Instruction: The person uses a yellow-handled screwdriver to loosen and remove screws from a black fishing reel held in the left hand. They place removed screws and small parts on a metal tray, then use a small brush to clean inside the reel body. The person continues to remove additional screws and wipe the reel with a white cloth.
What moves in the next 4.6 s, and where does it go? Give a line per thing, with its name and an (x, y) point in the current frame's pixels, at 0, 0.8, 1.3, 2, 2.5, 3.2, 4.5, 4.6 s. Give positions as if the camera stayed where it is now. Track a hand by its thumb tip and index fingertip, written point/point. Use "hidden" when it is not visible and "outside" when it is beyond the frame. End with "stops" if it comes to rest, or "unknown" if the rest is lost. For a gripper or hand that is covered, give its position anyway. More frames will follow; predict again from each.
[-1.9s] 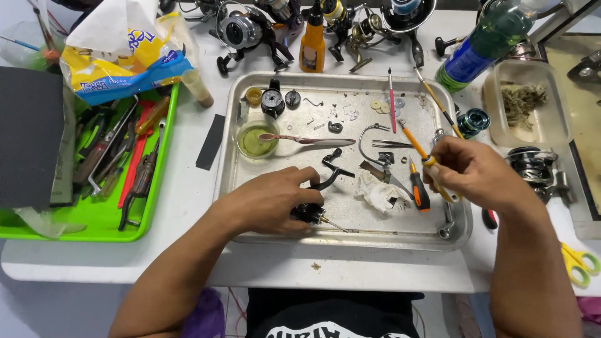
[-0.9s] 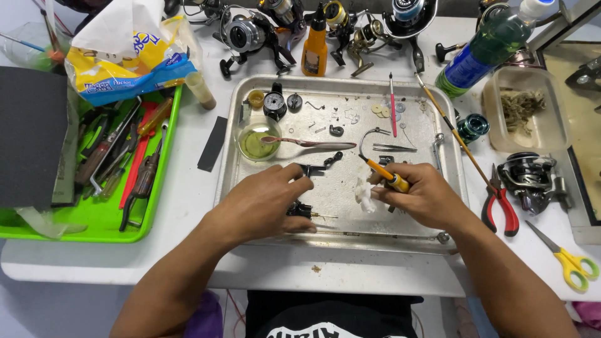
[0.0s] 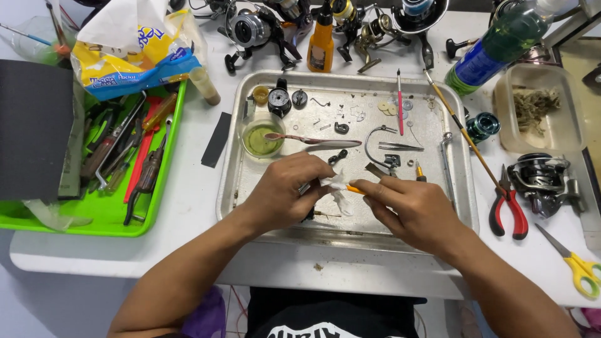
yellow-handled screwdriver: (371, 193) (377, 191) (394, 183) (422, 200) (423, 181) (410, 138) (384, 175) (384, 175)
black fishing reel body: (306, 207) (306, 207) (306, 207) (296, 200) (299, 204) (296, 151) (302, 162) (302, 162)
crumpled white cloth: (336, 188) (340, 185) (326, 166) (409, 221) (404, 221) stops
left hand: (332, 187)/(341, 177) (341, 188)/(339, 179) (325, 171)/(328, 159) (307, 216)/(311, 176) (302, 227)/(300, 206) (304, 178)/(317, 150) (328, 188)/(325, 165) (327, 188)/(326, 165)
right hand: (369, 196)/(354, 184) (384, 188)/(366, 182) (395, 186)/(378, 176) (424, 220)/(418, 211) (425, 199)/(417, 184) (434, 160)/(421, 127) (397, 190)/(395, 171) (397, 191)/(395, 171)

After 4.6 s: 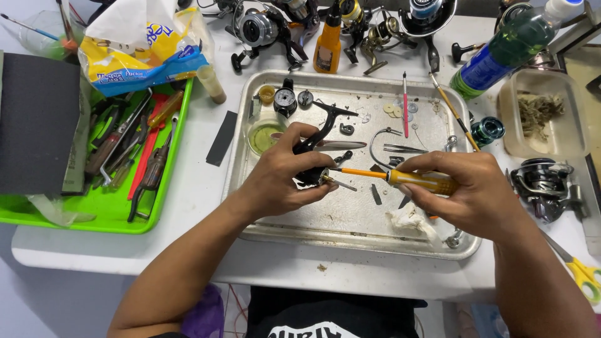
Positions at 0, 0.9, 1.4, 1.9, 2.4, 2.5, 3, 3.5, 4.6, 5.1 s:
yellow-handled screwdriver: (391, 177) (385, 172) (383, 171) (384, 170) (386, 171) (385, 171) (381, 177) (377, 172) (375, 181) (375, 181)
left hand: (333, 188)/(333, 166) (331, 182)/(331, 160) (329, 180)/(330, 159) (331, 182)/(331, 161) (333, 188)/(334, 167) (332, 188)/(333, 165) (327, 175)/(323, 160) (323, 177)/(320, 165) (321, 173)/(321, 151) (322, 174)/(322, 153)
right hand: (404, 192)/(401, 172) (397, 187)/(397, 168) (393, 187)/(392, 167) (399, 183)/(393, 163) (402, 182)/(393, 165) (401, 183)/(393, 165) (388, 194)/(373, 169) (392, 171)/(373, 170) (387, 197)/(377, 174) (387, 197)/(377, 175)

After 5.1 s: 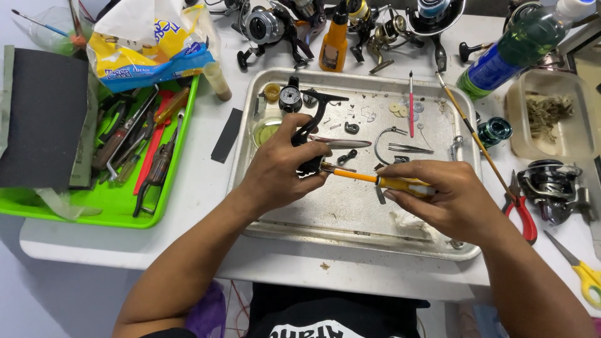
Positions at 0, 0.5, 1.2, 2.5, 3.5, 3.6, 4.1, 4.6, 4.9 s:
yellow-handled screwdriver: (379, 180) (379, 184) (381, 171) (378, 180) (376, 176) (377, 175) (386, 153) (389, 165) (388, 167)
right hand: (391, 196)/(382, 174) (389, 197)/(374, 180) (389, 168)/(378, 166) (390, 194)/(379, 174) (379, 182)/(377, 181) (386, 175)/(377, 174) (393, 184)/(399, 140) (417, 170)/(407, 160) (413, 171)/(405, 163)

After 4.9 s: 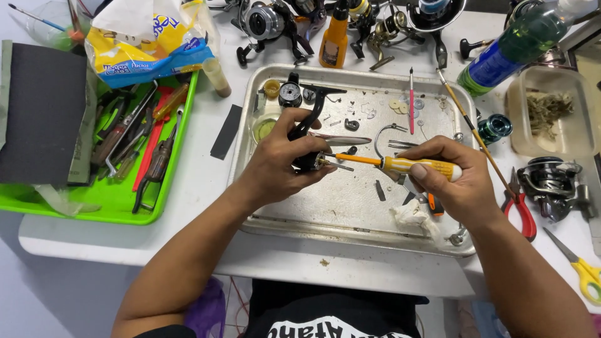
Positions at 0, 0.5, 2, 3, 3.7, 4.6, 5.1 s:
yellow-handled screwdriver: (388, 163) (388, 162) (381, 151) (382, 150) (382, 164) stops
left hand: (331, 170)/(328, 150) (330, 169)/(328, 149) (316, 157)/(320, 141) (320, 158)/(323, 141) stops
right hand: (413, 168)/(405, 159) (414, 162)/(405, 159) (414, 159)/(425, 126) (412, 161)/(427, 129) (414, 170)/(417, 155) (413, 164)/(424, 139) (429, 156)/(414, 143)

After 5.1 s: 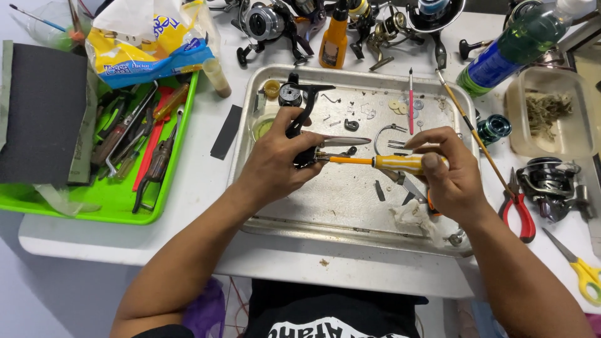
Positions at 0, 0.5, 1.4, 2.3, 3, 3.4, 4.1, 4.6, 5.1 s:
yellow-handled screwdriver: (378, 161) (378, 162) (362, 170) (367, 192) (365, 198) stops
black fishing reel body: (302, 146) (304, 149) (309, 154) (301, 149) (300, 151) (300, 151) (315, 161) (313, 160) (302, 148)
left hand: (321, 161)/(323, 142) (323, 161)/(323, 146) (330, 169)/(329, 151) (325, 170)/(323, 155) (326, 171)/(324, 155) (325, 171)/(323, 154) (328, 178)/(328, 162) (325, 175)/(325, 161) (331, 169)/(326, 147)
right hand: (429, 156)/(414, 143) (415, 170)/(431, 137) (409, 156)/(404, 164) (395, 193)/(386, 180) (334, 208)/(332, 192) (323, 194)/(321, 190) (336, 163)/(341, 168) (347, 162)/(348, 157) (332, 184)/(338, 179)

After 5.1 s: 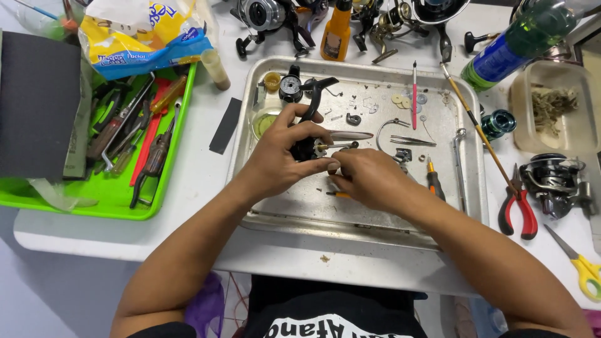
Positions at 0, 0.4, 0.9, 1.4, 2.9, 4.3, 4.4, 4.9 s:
yellow-handled screwdriver: (371, 196) (371, 196) (371, 196) (371, 196) (371, 196) (402, 155) (400, 159) (393, 160)
black fishing reel body: (304, 141) (303, 141) (300, 138) (295, 135) (291, 132) (306, 142) (307, 143) (310, 147)
left hand: (334, 163)/(329, 140) (330, 160)/(329, 139) (324, 156)/(322, 134) (322, 153)/(319, 133) (319, 150)/(316, 130) (330, 161)/(331, 145) stops
right hand: (334, 178)/(341, 173) (359, 189)/(360, 181) (328, 191)/(330, 175) (323, 190)/(327, 185) (309, 187)/(309, 189) (414, 167)/(403, 154) (409, 171)/(399, 157) (408, 170)/(393, 161)

